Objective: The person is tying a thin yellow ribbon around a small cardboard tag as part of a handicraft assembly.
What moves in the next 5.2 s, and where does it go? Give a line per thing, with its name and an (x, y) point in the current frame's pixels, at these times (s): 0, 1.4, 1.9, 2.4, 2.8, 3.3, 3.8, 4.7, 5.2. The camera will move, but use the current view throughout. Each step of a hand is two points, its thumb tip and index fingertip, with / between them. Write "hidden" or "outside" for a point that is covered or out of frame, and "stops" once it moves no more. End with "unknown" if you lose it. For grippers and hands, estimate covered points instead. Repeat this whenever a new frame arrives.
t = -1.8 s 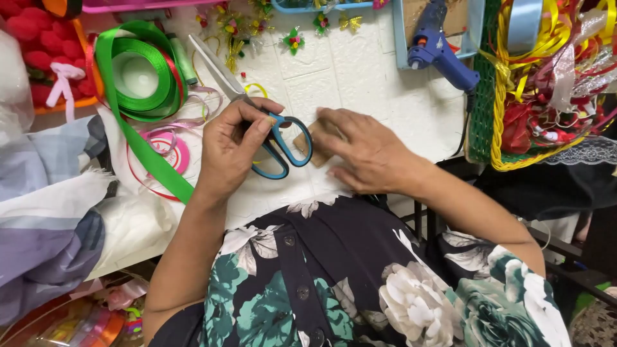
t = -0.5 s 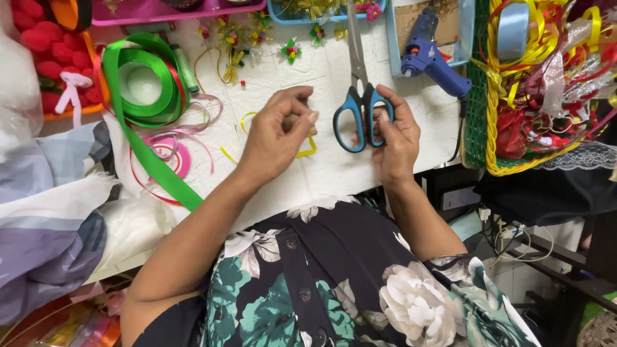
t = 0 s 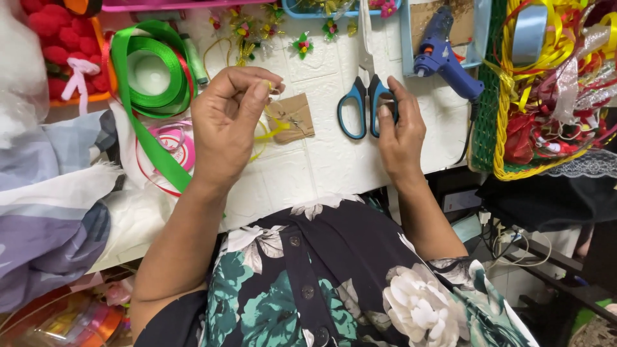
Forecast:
thin yellow ribbon: (274, 129) (246, 118) (196, 118) (95, 178) (216, 146) (250, 110) (331, 134) (327, 140) (317, 117)
thin gold thread: (214, 50) (289, 69) (266, 88) (222, 143) (271, 92) (256, 78) (264, 82) (260, 81) (256, 77)
left hand: (263, 85)/(268, 88) (205, 70)/(210, 71) (47, 100)/(58, 97) outside (253, 218)/(259, 223) (323, 77)/(326, 85) (326, 104)/(328, 114) (321, 106)/(324, 112) (309, 101)/(313, 103)
right hand: (387, 105)/(391, 79) (358, 81)/(358, 92) (387, 80)/(384, 87) (396, 78)/(395, 86) (504, 64)/(513, 51) (569, 111)/(612, 76) (436, 80)/(392, 44) (405, 122)/(338, 47) (312, 78)/(310, 82)

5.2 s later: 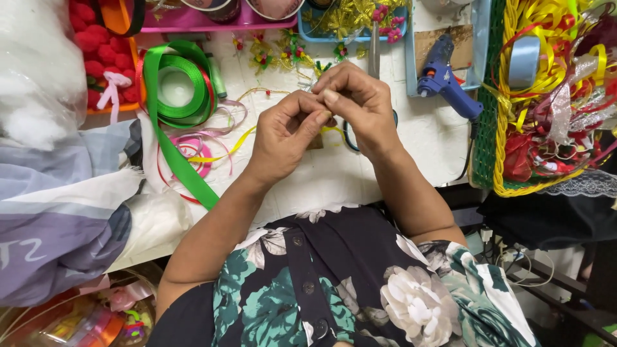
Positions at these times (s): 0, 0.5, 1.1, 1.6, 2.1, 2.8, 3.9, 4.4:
thin yellow ribbon: (330, 129) (314, 126) (310, 65) (303, 68) (314, 67) (323, 37) (303, 67) (318, 58)
thin gold thread: (272, 92) (308, 111) (313, 108) (305, 102) (308, 99) (313, 97) (309, 103) (318, 97)
left hand: (323, 114)/(326, 116) (301, 70)/(311, 64) outside/(330, 9) (320, 13)/(323, 30) (323, 23)/(327, 25) (325, 14)/(327, 42) (306, 10)/(321, 15) (317, 12)/(334, 10)
right hand: (326, 93)/(324, 97) (355, 34)/(354, 4) outside (330, 4)/(337, 5) outside (337, 9)/(337, 22) (363, 3)/outside (351, 23)/outside

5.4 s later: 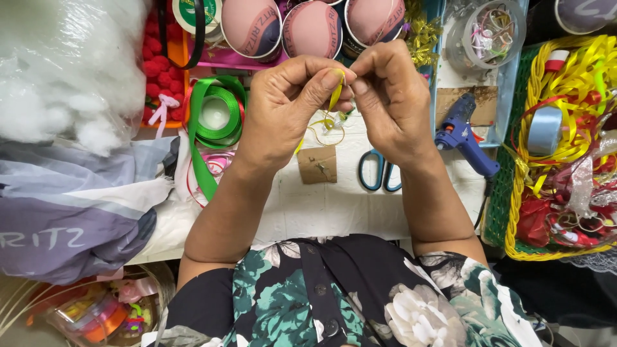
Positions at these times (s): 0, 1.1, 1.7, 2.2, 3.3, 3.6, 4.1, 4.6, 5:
thin yellow ribbon: (334, 100) (334, 101) (339, 115) (353, 85) (332, 105) (330, 104) (334, 102) (342, 103) (340, 99)
left hand: (338, 74)/(352, 78) (338, 74)/(349, 68) (350, 86)/(346, 100) (351, 89)/(353, 92) (335, 75)/(345, 75) (330, 72)/(344, 69) (334, 77)/(348, 74) (341, 80)/(352, 77) (339, 78)/(352, 76)
right hand: (354, 77)/(357, 72) (386, 70)/(377, 46) (363, 83)/(357, 79) (368, 76)/(363, 74) (382, 86)/(369, 73) (368, 85)/(371, 42) (362, 92)/(361, 93) (355, 88)/(360, 92) (353, 87)/(356, 94)

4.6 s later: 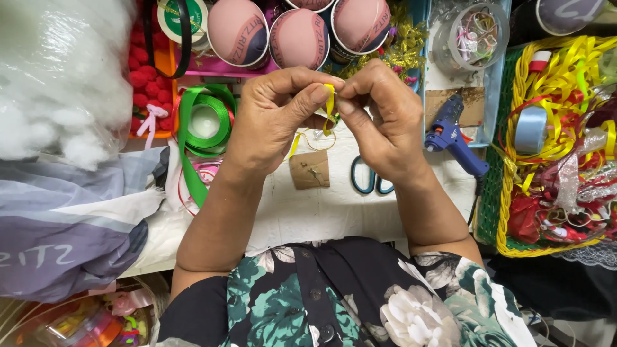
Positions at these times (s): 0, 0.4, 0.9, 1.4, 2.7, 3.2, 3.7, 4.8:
thin yellow ribbon: (329, 112) (327, 108) (325, 108) (330, 107) (333, 108) (331, 112) (333, 113) (311, 147)
left hand: (327, 89)/(338, 86) (325, 88)/(338, 85) (322, 86)/(335, 81) (326, 90)/(338, 87) (330, 104)/(336, 88) (330, 103)/(334, 92) (331, 106)/(338, 96) (303, 136)/(306, 127)
right hand: (341, 97)/(346, 101) (339, 96)/(342, 103) (350, 95)/(351, 99) (347, 98)/(347, 104) (347, 101)/(346, 108) (348, 102)/(348, 108) (349, 102)/(350, 110) (316, 138)/(316, 137)

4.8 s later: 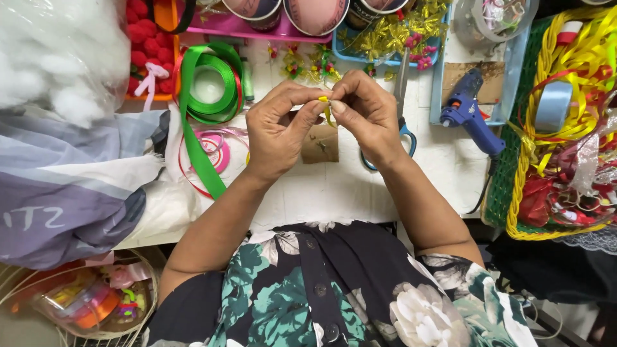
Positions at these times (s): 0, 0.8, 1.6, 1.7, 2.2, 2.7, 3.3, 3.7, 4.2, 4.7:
thin yellow ribbon: (328, 113) (329, 113) (329, 114) (329, 115) (325, 113) (327, 113) (328, 116) (319, 122) (304, 112) (309, 108)
thin gold thread: hidden hidden hidden hidden (325, 84) (324, 84) (319, 87) (292, 97) stops
left hand: (322, 99)/(325, 89) (326, 104)/(329, 96) (323, 103)/(331, 95) (322, 103)/(330, 95) (319, 100)/(325, 94) (321, 99)/(326, 93) (319, 107)/(326, 106) (313, 116)/(322, 115) (325, 136)/(327, 138) (323, 134)/(321, 139)
right hand: (334, 103)/(333, 102) (338, 107)/(336, 112) (339, 106)/(338, 110) (337, 106)/(336, 107) (337, 101)/(335, 108) (338, 100)/(338, 109) (337, 108)/(337, 114) (326, 117)/(326, 121) (331, 134)/(331, 134) (331, 134)/(332, 137)

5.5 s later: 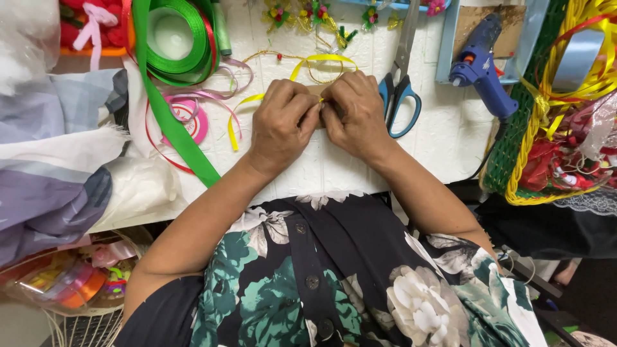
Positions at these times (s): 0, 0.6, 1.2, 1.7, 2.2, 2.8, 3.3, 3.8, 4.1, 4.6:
thin yellow ribbon: (300, 66) (300, 65) (303, 55) (308, 112) (313, 113) (312, 113) (319, 119) (317, 108) (329, 86) (284, 63)
small brown cardboard tag: (317, 100) (317, 100) (317, 100) (313, 94) (314, 84) (312, 107) (320, 89) (306, 93) stops
left hand: (317, 98)/(314, 102) (318, 97)/(316, 99) (316, 92)/(314, 91) (303, 85)/(303, 87) (305, 89)/(303, 89) (274, 96)/(270, 95) (277, 91)/(272, 88) (255, 92)/(250, 90) (236, 87)/(233, 84) (73, 168)/(61, 148)
right hand: (326, 98)/(327, 100) (325, 98)/(327, 99) (361, 79)/(352, 73) (334, 90)/(331, 65) (343, 77)/(333, 62) (341, 72)/(315, 75) (342, 65)/(323, 63) (335, 98)/(321, 82) (360, 53)/(340, 58) outside

